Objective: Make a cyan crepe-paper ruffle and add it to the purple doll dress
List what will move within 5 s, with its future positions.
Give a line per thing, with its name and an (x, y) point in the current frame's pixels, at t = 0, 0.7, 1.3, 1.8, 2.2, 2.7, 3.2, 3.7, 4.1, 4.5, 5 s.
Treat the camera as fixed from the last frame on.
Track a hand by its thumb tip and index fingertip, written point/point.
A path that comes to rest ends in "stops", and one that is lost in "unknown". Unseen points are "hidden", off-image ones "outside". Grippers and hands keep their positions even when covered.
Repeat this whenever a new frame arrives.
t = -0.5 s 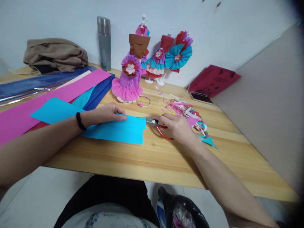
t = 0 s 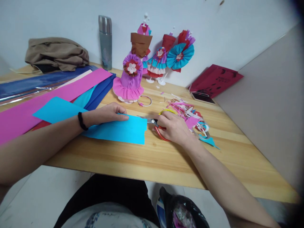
cyan crepe-paper strip: (105, 130) (105, 132) (101, 129) (105, 133) (106, 133) (105, 133) (104, 129) (106, 131) (108, 134) stops
scissors with red and yellow handles: (155, 122) (153, 124) (154, 123) (153, 121) (153, 121) (156, 130) (159, 129) (156, 120) stops
left hand: (130, 119)/(117, 120) (130, 121)/(117, 120) (123, 122)/(112, 118) (126, 125)/(116, 123) (126, 125)/(116, 122) (127, 125)/(115, 118) (119, 122)/(109, 117) (122, 124)/(111, 120) (123, 125)/(114, 121) (124, 125)/(114, 121) (125, 126)/(115, 123)
right hand: (152, 125)/(153, 121) (152, 122)/(153, 122) (155, 122)/(153, 121) (153, 124)/(152, 124) (154, 123)/(152, 123) (157, 123)/(154, 124) (160, 121)/(154, 121) (162, 122)/(158, 123) (165, 123)/(156, 121) (162, 126)/(154, 121) (162, 125)/(152, 120)

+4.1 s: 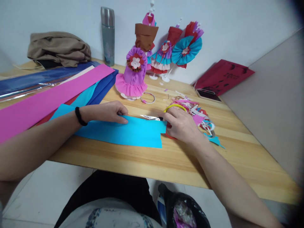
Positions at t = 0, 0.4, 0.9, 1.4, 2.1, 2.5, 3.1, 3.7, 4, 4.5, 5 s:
scissors with red and yellow handles: (160, 118) (158, 119) (158, 119) (158, 118) (158, 119) (170, 112) (157, 119) (156, 120) (166, 114) (155, 119) (151, 119)
left hand: (126, 122)/(116, 117) (127, 122)/(117, 118) (128, 123)/(118, 120) (127, 122)/(117, 118) (128, 124)/(117, 120) (127, 123)/(117, 119) (128, 124)/(118, 121) (128, 124)/(118, 121) (128, 124)/(118, 121) (128, 124)/(119, 123) (130, 125)/(122, 124)
right hand: (168, 120)/(160, 119) (165, 123)/(157, 118) (165, 122)/(156, 117) (166, 124)/(157, 119) (166, 124)/(155, 119) (163, 124)/(156, 118) (159, 125)/(156, 119) (161, 123)/(156, 121) (159, 123)/(156, 122) (158, 127)/(155, 121) (157, 125)/(153, 122)

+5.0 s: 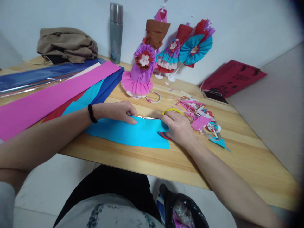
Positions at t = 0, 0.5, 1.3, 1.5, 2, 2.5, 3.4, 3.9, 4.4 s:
scissors with red and yellow handles: (156, 118) (157, 118) (169, 114) (168, 113) (166, 114) (166, 113) (167, 114) (169, 110) (178, 110)
left hand: (136, 123)/(127, 122) (135, 123)/(126, 120) (127, 123)/(118, 119) (128, 122)/(119, 120) (130, 123)/(120, 120) (130, 123)/(122, 122) (131, 124)/(123, 124) (131, 120)/(121, 117) (130, 119)/(121, 114)
right hand: (162, 124)/(158, 121) (161, 121)/(157, 121) (162, 122)/(159, 121) (165, 123)/(159, 119) (160, 123)/(159, 121) (161, 122)/(160, 123) (160, 123)/(158, 122) (162, 120)/(158, 116) (169, 113)/(171, 108)

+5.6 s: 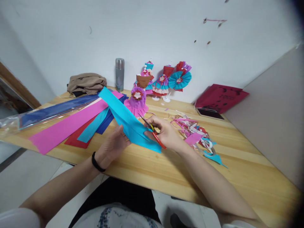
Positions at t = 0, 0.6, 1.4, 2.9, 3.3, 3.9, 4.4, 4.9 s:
cyan crepe-paper strip: (128, 122) (127, 97) (128, 85) (132, 94) stops
scissors with red and yellow handles: (153, 130) (156, 114) (182, 101) (160, 116) stops
left hand: (126, 124)/(130, 122) (146, 109)/(139, 104) (130, 67)/(127, 65) (136, 77)/(132, 80) (137, 76)/(133, 80) (136, 74)/(130, 80) stops
right hand: (145, 132)/(146, 130) (148, 118)/(149, 111) (173, 108)/(166, 106) (164, 116)/(152, 124) (165, 115)/(152, 123) (162, 115)/(150, 123) (168, 114)/(154, 124) (169, 113)/(151, 123)

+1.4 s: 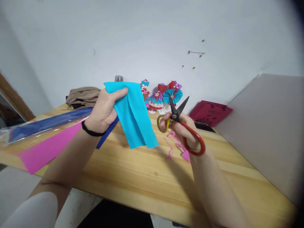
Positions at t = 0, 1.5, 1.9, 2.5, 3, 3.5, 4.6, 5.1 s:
cyan crepe-paper strip: (129, 103) (133, 110) (134, 111) (134, 110) (134, 110) (134, 110) (136, 111) (132, 90)
scissors with red and yellow handles: (177, 119) (158, 132) (158, 131) (155, 131) (157, 131) (156, 131) (158, 131) (161, 130)
left hand: (132, 88)/(129, 87) (136, 96)/(133, 98) (137, 96)/(134, 99) (136, 94)/(131, 99) (135, 96)/(132, 100) (135, 95)/(130, 100) (137, 97)/(134, 98) (141, 103)/(135, 89)
right hand: (170, 125)/(163, 122) (162, 132)/(150, 139) (163, 131)/(151, 138) (160, 131)/(149, 138) (166, 131)/(153, 139) (166, 130)/(150, 138) (164, 132)/(153, 138) (170, 135)/(154, 139)

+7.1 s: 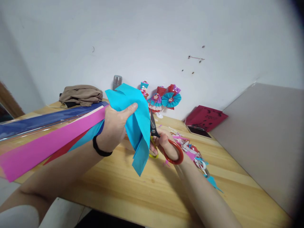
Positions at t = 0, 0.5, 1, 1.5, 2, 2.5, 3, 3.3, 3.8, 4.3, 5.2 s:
cyan crepe-paper strip: (137, 115) (137, 115) (137, 115) (138, 117) (138, 117) (138, 116) (139, 117) (140, 119) (139, 108) (134, 92) (133, 98)
left hand: (142, 101)/(133, 102) (142, 102)/(133, 102) (142, 102)/(133, 104) (144, 104)/(135, 104) (143, 105)/(135, 106) (143, 105)/(135, 106) (142, 106)/(136, 108) (145, 108)/(139, 110) (148, 110)/(138, 109) (143, 109)/(142, 100) (147, 107)/(143, 103)
right hand: (163, 137)/(146, 141) (162, 137)/(147, 142) (163, 139)/(146, 141) (166, 137)/(150, 145) (166, 138)/(151, 144) (163, 138)/(149, 142) (169, 136)/(146, 141) (169, 136)/(147, 142) (163, 140)/(150, 145) (163, 139)/(154, 142) (167, 135)/(147, 138)

